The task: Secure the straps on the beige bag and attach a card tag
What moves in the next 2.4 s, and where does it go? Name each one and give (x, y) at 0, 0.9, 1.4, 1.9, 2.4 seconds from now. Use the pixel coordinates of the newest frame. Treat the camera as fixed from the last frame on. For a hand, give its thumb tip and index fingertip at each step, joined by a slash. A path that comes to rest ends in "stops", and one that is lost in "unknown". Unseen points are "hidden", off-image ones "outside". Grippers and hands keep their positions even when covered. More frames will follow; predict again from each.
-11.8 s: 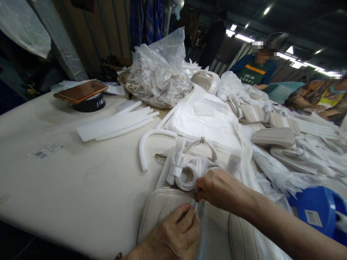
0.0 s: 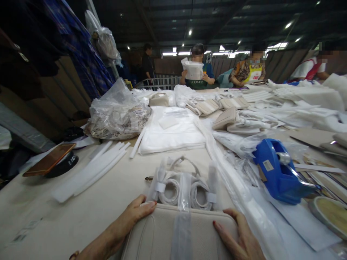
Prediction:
beige bag with coiled straps: (183, 233) (189, 221) (194, 228) (191, 231) (206, 252)
left hand: (157, 199)/(153, 208) (167, 193)/(163, 196) (166, 198)/(160, 201) (152, 192)/(153, 189) (182, 218)/(186, 193)

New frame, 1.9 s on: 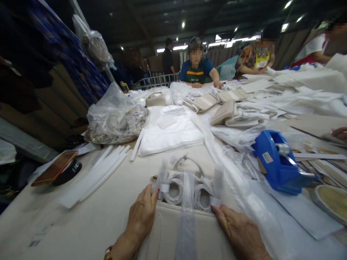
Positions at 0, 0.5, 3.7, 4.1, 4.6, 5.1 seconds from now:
beige bag with coiled straps: (187, 230) outside (205, 246) stops
brown card tag with string: hidden hidden (299, 188) (258, 231) (241, 209) (246, 213)
left hand: (153, 192)/(154, 189) (183, 216)/(185, 192) unknown
right hand: (221, 214)/(217, 213) (221, 208)/(213, 206) (311, 163)/(300, 166) (267, 200)/(259, 201) (242, 214)/(232, 192) (237, 208)/(241, 213)

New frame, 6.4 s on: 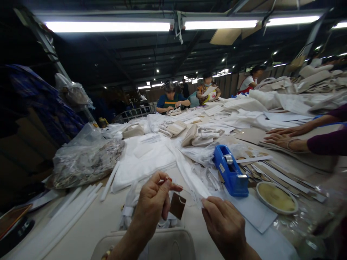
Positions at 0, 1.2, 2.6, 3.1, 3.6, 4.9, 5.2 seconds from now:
beige bag with coiled straps: (152, 244) (152, 244) hidden (159, 182) (134, 200) (129, 238) (129, 238)
brown card tag with string: (177, 206) hidden hidden hidden hidden (155, 194) (153, 195)
left hand: (172, 178)/(168, 184) (178, 186)/(174, 196) unknown

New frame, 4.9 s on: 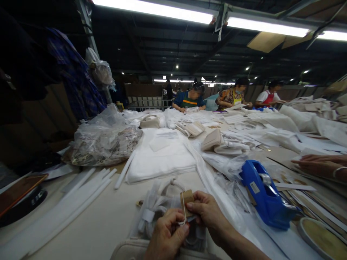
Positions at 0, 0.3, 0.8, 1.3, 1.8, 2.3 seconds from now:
beige bag with coiled straps: (157, 249) (157, 249) (157, 249) (157, 249) outside outside
brown card tag with string: (188, 202) (186, 204) (187, 197) (183, 218) (205, 237) (205, 228)
left hand: (189, 224)/(189, 229) (196, 227)/(198, 222) (187, 202)/(182, 203) (187, 214)/(176, 195) (203, 239)/(202, 216) (181, 190)/(187, 191)
right hand: (189, 205)/(188, 204) (185, 202)/(185, 200) (190, 204)/(188, 212) (190, 189)/(189, 193) (191, 195)/(186, 196) (196, 194)/(189, 194)

